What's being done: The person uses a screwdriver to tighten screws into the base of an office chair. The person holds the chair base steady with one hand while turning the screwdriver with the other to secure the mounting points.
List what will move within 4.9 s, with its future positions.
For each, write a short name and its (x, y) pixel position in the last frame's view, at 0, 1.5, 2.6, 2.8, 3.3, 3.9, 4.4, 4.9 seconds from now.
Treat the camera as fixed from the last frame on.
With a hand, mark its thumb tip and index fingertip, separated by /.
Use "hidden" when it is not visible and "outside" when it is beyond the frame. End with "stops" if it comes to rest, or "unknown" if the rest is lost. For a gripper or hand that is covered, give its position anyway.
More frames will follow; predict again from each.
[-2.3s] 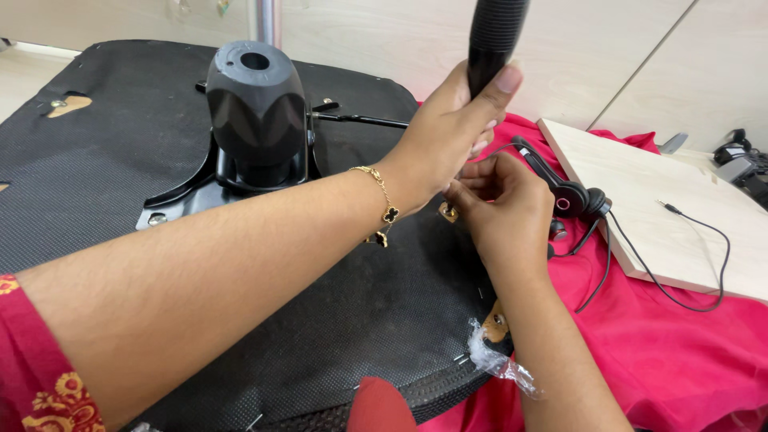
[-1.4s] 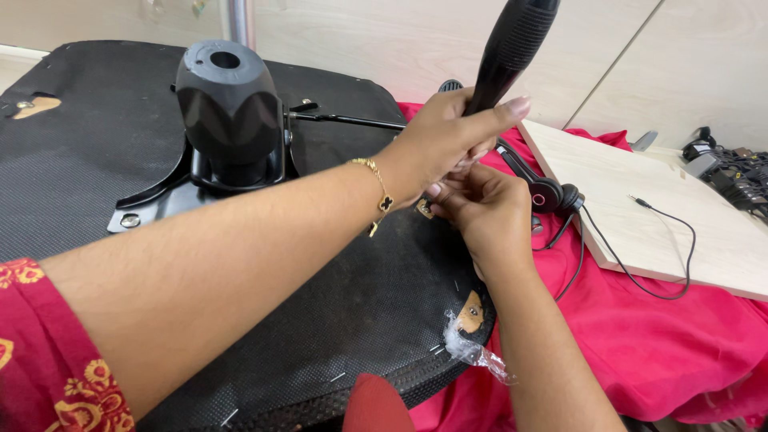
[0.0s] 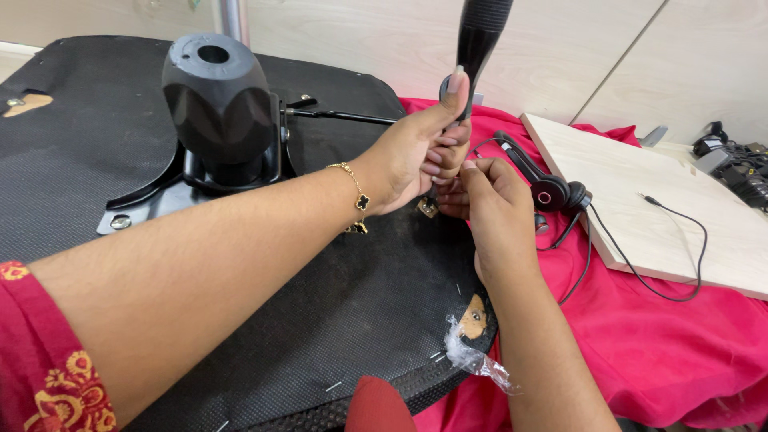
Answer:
large black-handled screwdriver: (470, 66) (506, 44) (483, 61) (480, 63) (470, 60) (492, 44) (494, 56) (492, 62)
left hand: (456, 72)/(438, 141) (523, 16)/(526, 49) outside/(500, 78) outside/(491, 79) outside/(481, 79) (476, 17)/(488, 94) (475, 6)/(484, 100) (476, 17)/(484, 108)
right hand: (469, 162)/(454, 171) (477, 110)/(430, 117) (443, 166)/(431, 168) (441, 167)/(431, 168) (437, 165)/(432, 168) (443, 161)/(436, 163) (445, 161)/(437, 157) (443, 165)/(439, 163)

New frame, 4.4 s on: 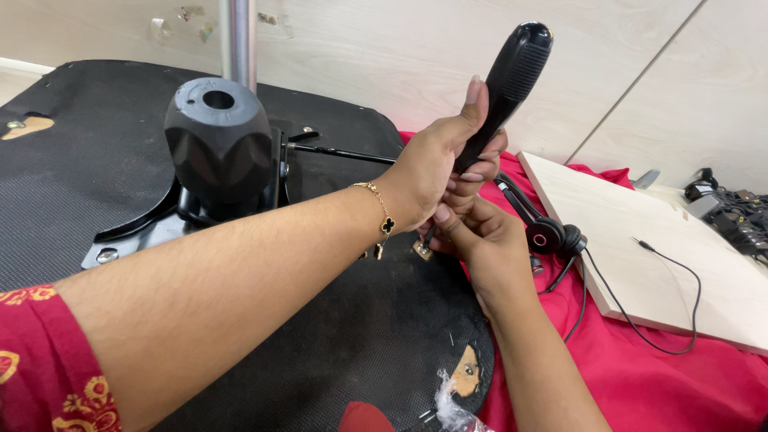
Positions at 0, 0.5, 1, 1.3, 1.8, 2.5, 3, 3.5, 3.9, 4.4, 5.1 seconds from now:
large black-handled screwdriver: (490, 120) (487, 127) (461, 101) (467, 105) (478, 109) (496, 121) (463, 111) (424, 96) (363, 68) (352, 78) (432, 138)
small silver screw: hidden hidden hidden hidden (309, 211) (309, 211) (309, 211) (309, 211) (309, 211) (301, 226) (441, 319)
left hand: (473, 77)/(480, 158) (473, 88)/(480, 166) (454, 102)/(463, 154) (456, 103)/(476, 154) (463, 119)/(476, 160) (473, 120)/(485, 179) (473, 127)/(481, 144) (429, 121)/(441, 122) (383, 79)/(376, 74) (371, 96)/(361, 94) (454, 179)/(448, 173)
right hand: (440, 209)/(433, 202) (439, 211)/(435, 208) (430, 220)/(433, 216) (428, 219)/(432, 215) (428, 220)/(434, 217) (429, 227)/(435, 206) (419, 238)/(429, 217) (404, 301)/(415, 260) (349, 280)/(349, 225) (343, 254)/(299, 237) (444, 335)/(426, 314)

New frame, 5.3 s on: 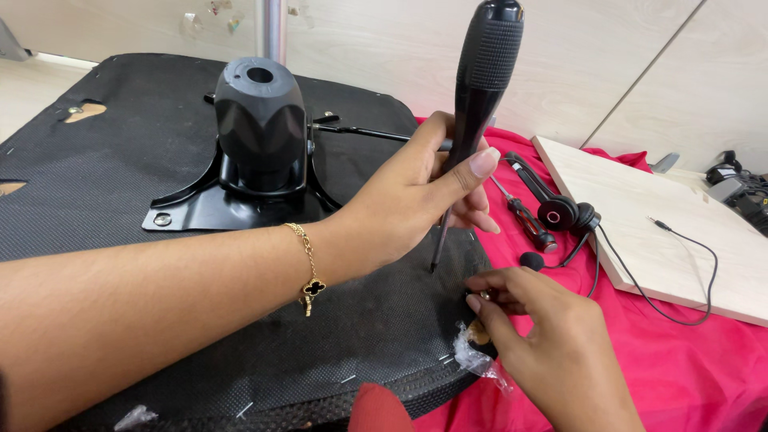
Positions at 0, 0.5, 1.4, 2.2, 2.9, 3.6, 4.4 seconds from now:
large black-handled screwdriver: (470, 122) (481, 132) (489, 137) (485, 140) (526, 163) (541, 180) (543, 174)
small silver screw: (484, 296) (494, 315) (487, 309) (490, 316) (482, 308) (491, 319) (493, 312)
left hand: (491, 155)/(484, 154) (482, 209)/(497, 162) (490, 228)/(479, 154) (490, 228)/(480, 154) (536, 258)/(523, 176) (551, 266)/(541, 183) (552, 262)/(544, 173)
right hand: (481, 306)/(477, 284) (488, 323)/(491, 297) (487, 316)/(498, 309) (498, 327)/(489, 300) (481, 323)/(490, 305) (483, 332)/(492, 313) (495, 329)/(495, 308)

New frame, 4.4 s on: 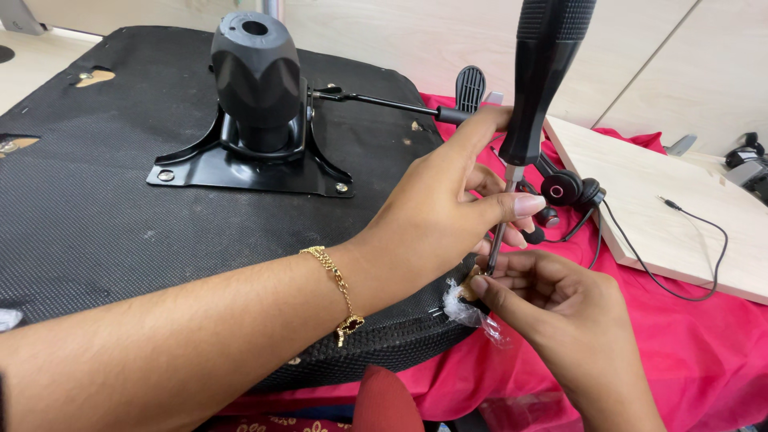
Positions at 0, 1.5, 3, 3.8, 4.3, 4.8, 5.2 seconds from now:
large black-handled screwdriver: (528, 118) (583, 130) (600, 137) (623, 154) (591, 137) (580, 135) (564, 136)
small silver screw: (485, 276) (479, 284) (476, 290) hidden hidden (481, 286) (481, 284)
left hand: (535, 205)/(530, 120) (539, 217)/(539, 203) (545, 221)/(535, 206) (543, 235)/(547, 201) (535, 217)/(539, 206) (537, 210)/(540, 197) (545, 211)/(536, 167)
right hand: (484, 286)/(486, 269) (490, 258)/(500, 238) (481, 265)/(497, 254) (473, 277)/(494, 262) (498, 259)/(501, 239) (495, 262)/(511, 242) (490, 264)/(507, 241)

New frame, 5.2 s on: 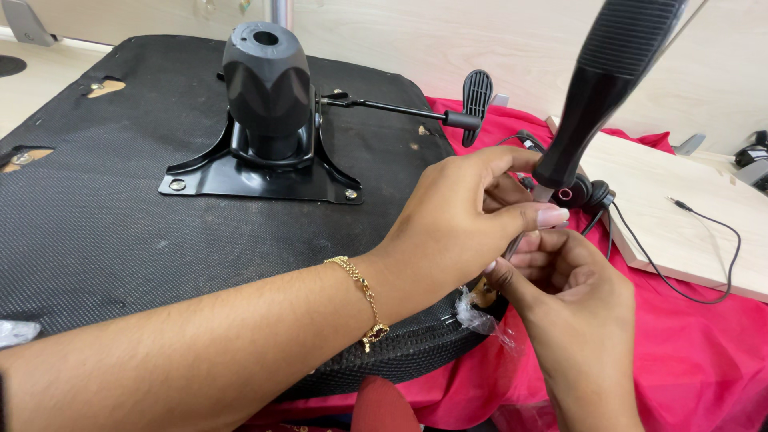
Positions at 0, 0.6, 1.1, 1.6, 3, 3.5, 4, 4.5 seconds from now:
large black-handled screwdriver: (572, 138) (553, 133) (555, 133) (590, 139) (579, 141) (558, 134) (561, 128) (566, 140)
left hand: (554, 213)/(544, 169) (554, 214)/(551, 138) (548, 211)/(555, 125) (557, 224)/(562, 150) (550, 219)/(552, 150) (540, 213)/(544, 179) (547, 213)/(552, 164) (552, 225)/(557, 170)
right hand: (498, 265)/(514, 242) (501, 262)/(512, 234) (501, 255)/(511, 235) (500, 264)/(514, 244) (497, 279)/(510, 247) (486, 278)/(509, 256) (479, 272)/(503, 262) (488, 274)/(500, 257)

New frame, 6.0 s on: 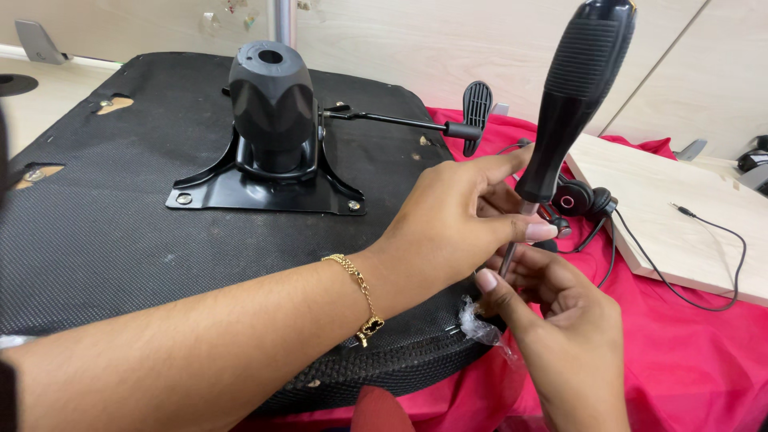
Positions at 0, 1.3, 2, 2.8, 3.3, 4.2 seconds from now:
large black-handled screwdriver: (550, 151) (580, 157) (574, 163) (576, 164) (589, 165) (575, 160)
left hand: (539, 225)/(543, 165) (547, 234)/(550, 185) (541, 233)/(545, 181) (543, 234)/(549, 173) (562, 236)/(568, 170) (554, 221)/(551, 169)
right hand: (487, 279)/(501, 255) (500, 280)/(511, 267) (505, 290)/(507, 262) (503, 283)/(517, 268) (506, 279)/(521, 275) (495, 296)/(513, 271)

